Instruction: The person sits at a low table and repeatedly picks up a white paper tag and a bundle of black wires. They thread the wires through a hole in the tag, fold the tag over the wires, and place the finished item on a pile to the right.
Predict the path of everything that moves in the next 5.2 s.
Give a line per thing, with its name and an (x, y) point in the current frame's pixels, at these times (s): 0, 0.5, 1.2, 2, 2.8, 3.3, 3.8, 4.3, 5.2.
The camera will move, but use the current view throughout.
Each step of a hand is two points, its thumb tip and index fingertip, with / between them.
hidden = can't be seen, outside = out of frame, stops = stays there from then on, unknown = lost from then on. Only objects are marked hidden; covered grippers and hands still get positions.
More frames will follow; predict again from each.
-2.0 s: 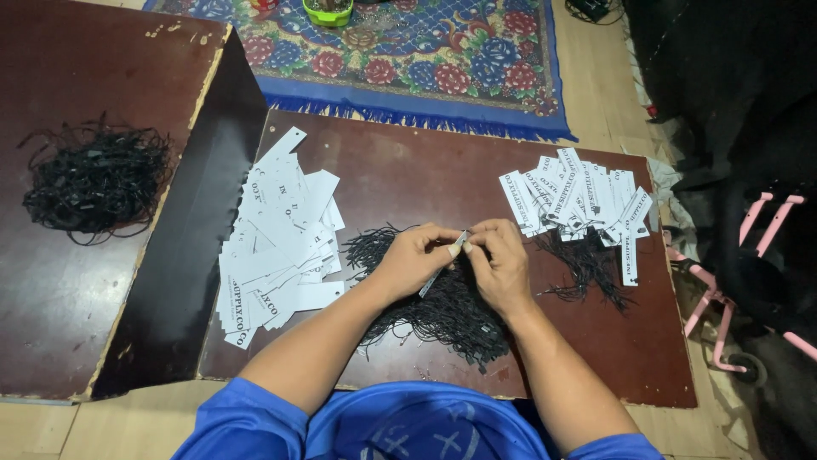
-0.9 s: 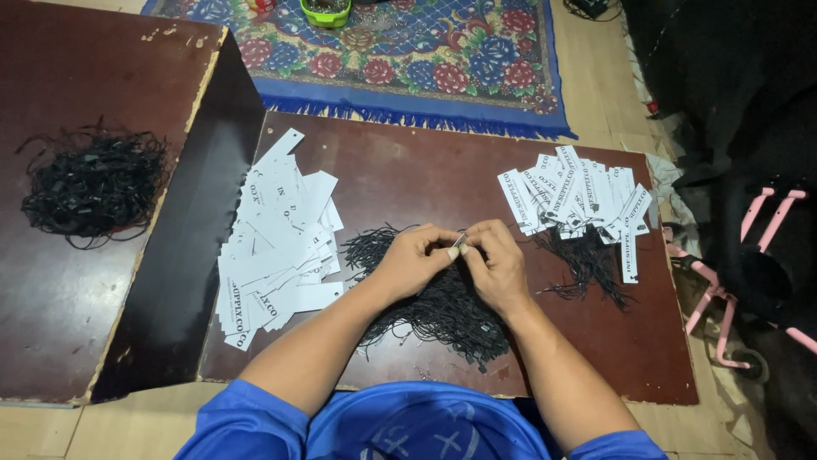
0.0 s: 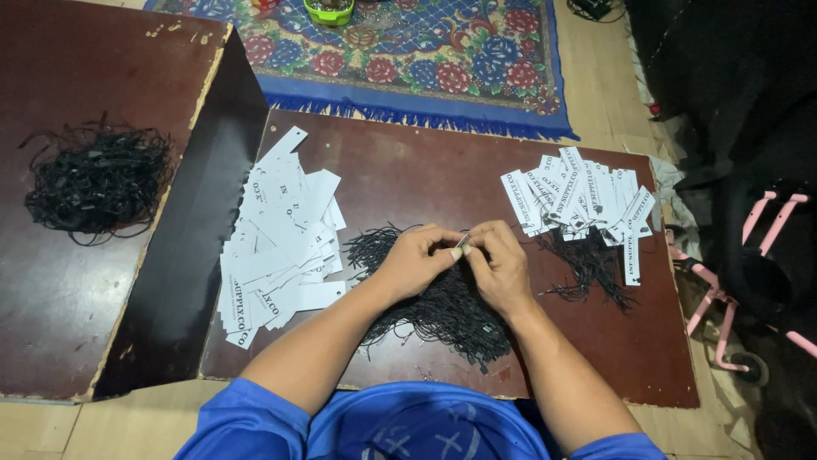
white paper tag: (458, 245) (443, 268) (449, 282) (450, 285) (441, 287) (437, 283) (440, 251) (444, 243) (461, 228)
black string loop: hidden (464, 236) (459, 238) (458, 240) (454, 243) (453, 246) (450, 252) (446, 246) (458, 253)
left hand: (457, 253)/(464, 238) (457, 252)/(463, 237) (450, 248)/(453, 251) (449, 247)/(451, 249) (449, 247)/(449, 257) (450, 246)/(449, 255) (440, 235)/(441, 243) (425, 217)/(424, 219) (449, 259)/(452, 256)
right hand: (466, 244)/(469, 249) (467, 244)/(468, 248) (458, 252)/(458, 257) (457, 254)/(457, 258) (455, 256)/(454, 259) (454, 256)/(452, 241) (461, 254)/(459, 256) (464, 252)/(464, 255) (470, 245)/(473, 251)

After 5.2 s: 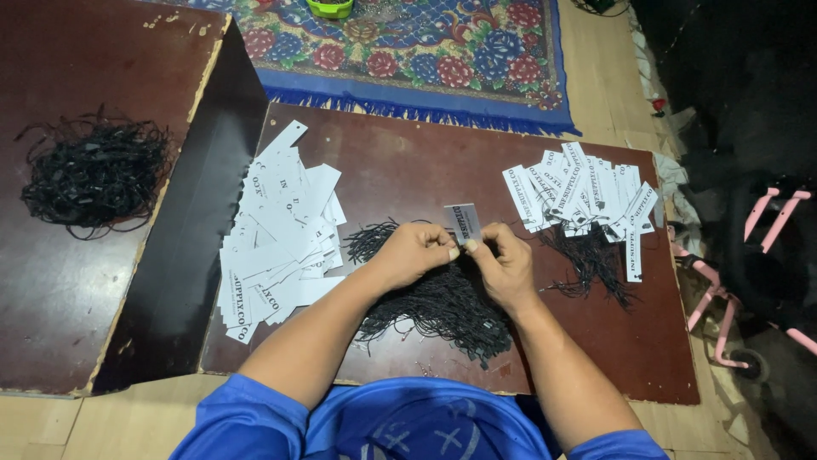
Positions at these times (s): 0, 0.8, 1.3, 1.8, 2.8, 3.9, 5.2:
white paper tag: (463, 222) (459, 234) (463, 223) (460, 221) (459, 219) (485, 204) (545, 182)
black string loop: (460, 248) (449, 239) (451, 237) (458, 248) (457, 246) (467, 238) (508, 232)
left hand: (451, 254)/(454, 251) (437, 220)/(436, 227) (441, 228)/(436, 234) (451, 249)/(450, 251) (443, 245)/(441, 250) (443, 244)/(441, 244) (455, 256)/(454, 255)
right hand: (472, 240)/(475, 246) (469, 242)/(472, 245) (470, 240)/(472, 245) (468, 240)/(472, 246) (471, 240)/(474, 246) (490, 230)/(489, 232) (525, 213)/(527, 215)

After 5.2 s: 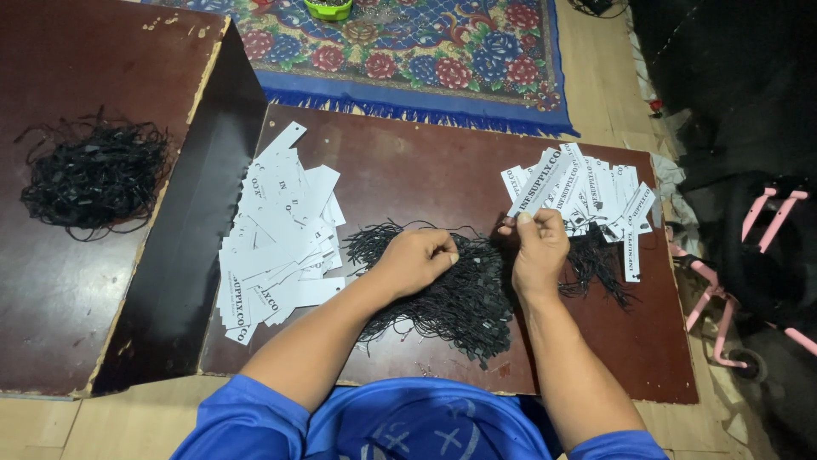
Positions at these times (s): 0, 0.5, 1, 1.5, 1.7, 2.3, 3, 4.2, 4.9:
white paper tag: (543, 183) (550, 179) (590, 174) (588, 171) (593, 172) (626, 186) (628, 190) (593, 188) (593, 188)
black string loop: (506, 233) (517, 230) (548, 225) (568, 234) hidden hidden hidden hidden hidden
left hand: (453, 257)/(452, 256) (457, 263)/(456, 262) (458, 265)/(461, 265) (461, 271)/(462, 270) (462, 268)/(464, 266) (448, 249)/(453, 244) (438, 250)/(446, 243) (436, 248)/(443, 240) (437, 236)/(443, 230)
right hand: (523, 214)/(525, 216) (531, 214)/(536, 217) (566, 207)/(577, 207) (589, 211)/(595, 203) (596, 213)/(598, 204) (628, 227)/(627, 218) (604, 224)/(609, 211) (552, 210)/(553, 200) (467, 247)/(465, 233)

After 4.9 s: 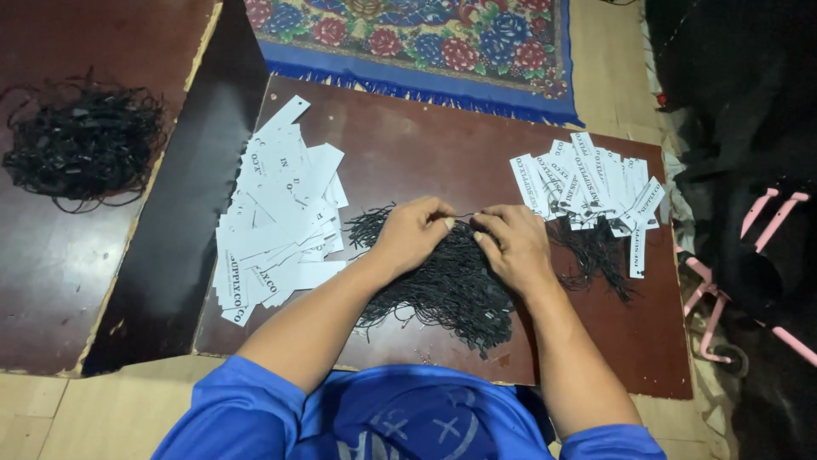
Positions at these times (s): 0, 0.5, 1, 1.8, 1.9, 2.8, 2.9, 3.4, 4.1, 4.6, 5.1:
left hand: (449, 221)/(454, 215) (427, 210)/(433, 201) (436, 221)/(432, 215) (431, 214)/(431, 211) (433, 215)/(431, 211) (451, 228)/(451, 221) (461, 229)/(457, 210) (446, 219)/(444, 218) (456, 231)/(449, 231) (462, 237)/(455, 237) (443, 209)/(437, 212)
right hand: (477, 233)/(476, 219) (486, 221)/(480, 210) (482, 221)/(482, 215) (496, 220)/(494, 215) (488, 223)/(490, 219) (471, 223)/(475, 228) (475, 220)/(478, 227) (470, 217)/(476, 202) (455, 235)/(454, 225) (454, 238)/(450, 215) (462, 227)/(455, 217)

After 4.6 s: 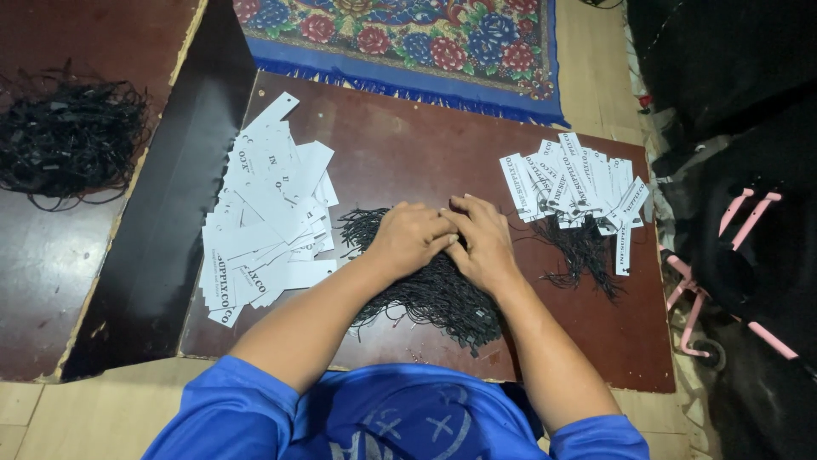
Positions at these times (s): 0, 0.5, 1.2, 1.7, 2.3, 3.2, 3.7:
black string loop: (449, 222) (444, 215) (429, 197) (427, 193) (428, 195) stops
left hand: (455, 236)/(447, 237) (436, 208)/(430, 211) (399, 173)/(395, 180) (391, 167)/(395, 176) (393, 166)/(391, 189) (398, 173)/(385, 182) (389, 162)/(386, 187)
right hand: (446, 238)/(443, 215) (454, 226)/(448, 217) (469, 215)/(462, 203) (468, 216)/(460, 204) (465, 217)/(458, 206) (466, 216)/(458, 205) (470, 217)/(466, 195)

